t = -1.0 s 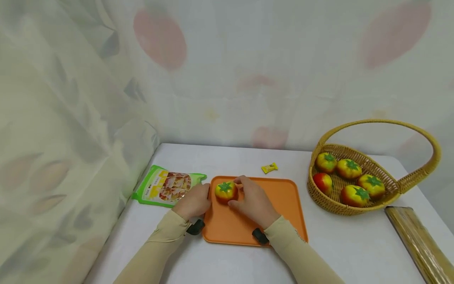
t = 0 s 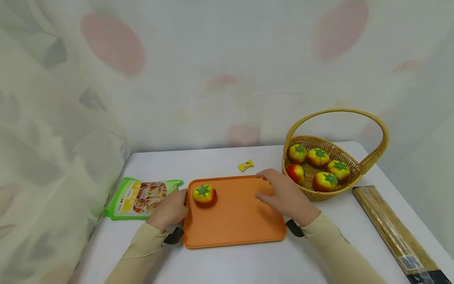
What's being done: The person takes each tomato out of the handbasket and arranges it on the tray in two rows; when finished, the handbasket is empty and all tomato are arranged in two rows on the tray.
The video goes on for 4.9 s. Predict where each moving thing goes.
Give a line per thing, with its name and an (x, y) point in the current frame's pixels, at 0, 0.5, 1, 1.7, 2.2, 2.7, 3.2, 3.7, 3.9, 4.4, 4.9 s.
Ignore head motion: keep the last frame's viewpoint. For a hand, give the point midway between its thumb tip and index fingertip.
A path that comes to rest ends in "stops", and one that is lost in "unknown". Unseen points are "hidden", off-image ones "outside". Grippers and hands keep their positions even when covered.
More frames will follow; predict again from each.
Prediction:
red-yellow tomato: (325, 182) (326, 182) (325, 182) (321, 180) (321, 173) (304, 172) (257, 180) (232, 189) stops
right hand: (251, 187) (316, 177) (318, 181) (312, 180) (311, 173) (292, 171) (246, 181) (222, 192) stops

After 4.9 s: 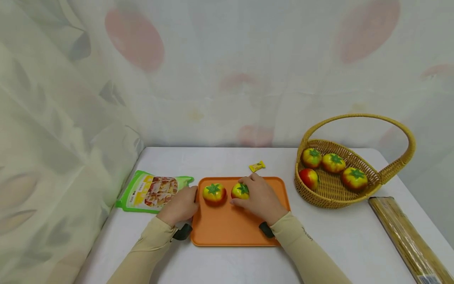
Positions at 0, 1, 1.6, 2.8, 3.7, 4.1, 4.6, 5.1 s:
red-yellow tomato: (308, 179) (308, 179) (308, 179) (308, 179) (310, 177) (316, 177) (318, 175) (306, 174)
right hand: (231, 193) (231, 191) (234, 189) (308, 179) (305, 177) (310, 177) (310, 175) (296, 174)

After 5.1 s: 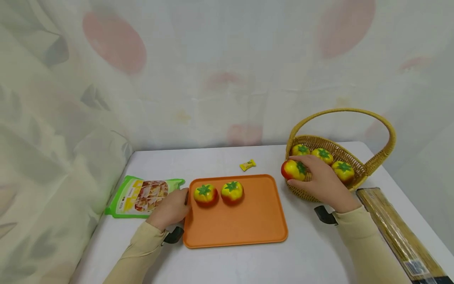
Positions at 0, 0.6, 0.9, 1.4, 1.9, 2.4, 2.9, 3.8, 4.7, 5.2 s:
red-yellow tomato: (293, 170) (272, 179) (265, 187) (263, 190) (261, 192) stops
right hand: (285, 171) (262, 180) (256, 188) (252, 192) (250, 193) (249, 192) (249, 189) (252, 190) (328, 168) (333, 170)

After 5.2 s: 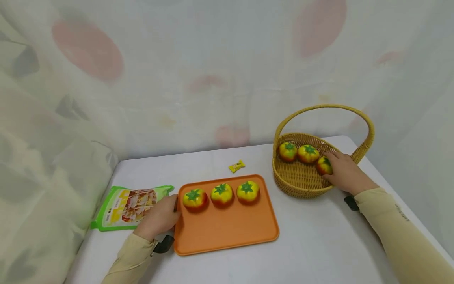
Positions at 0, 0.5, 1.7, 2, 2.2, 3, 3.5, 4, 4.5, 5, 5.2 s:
red-yellow tomato: (326, 165) (325, 165) (299, 169) (267, 178) (245, 190) (202, 224) (198, 227) stops
right hand: (320, 166) (320, 165) (291, 170) (260, 180) (235, 192) (193, 227) (189, 231) (188, 232) (188, 232) (211, 211) (244, 190)

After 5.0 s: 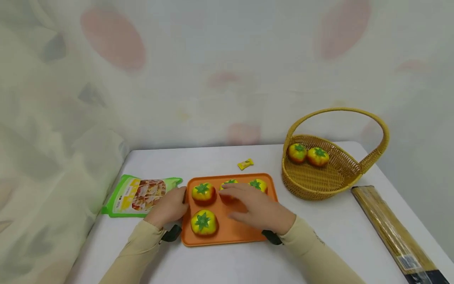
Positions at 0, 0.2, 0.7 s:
right hand: (220, 205) (253, 187) (309, 159)

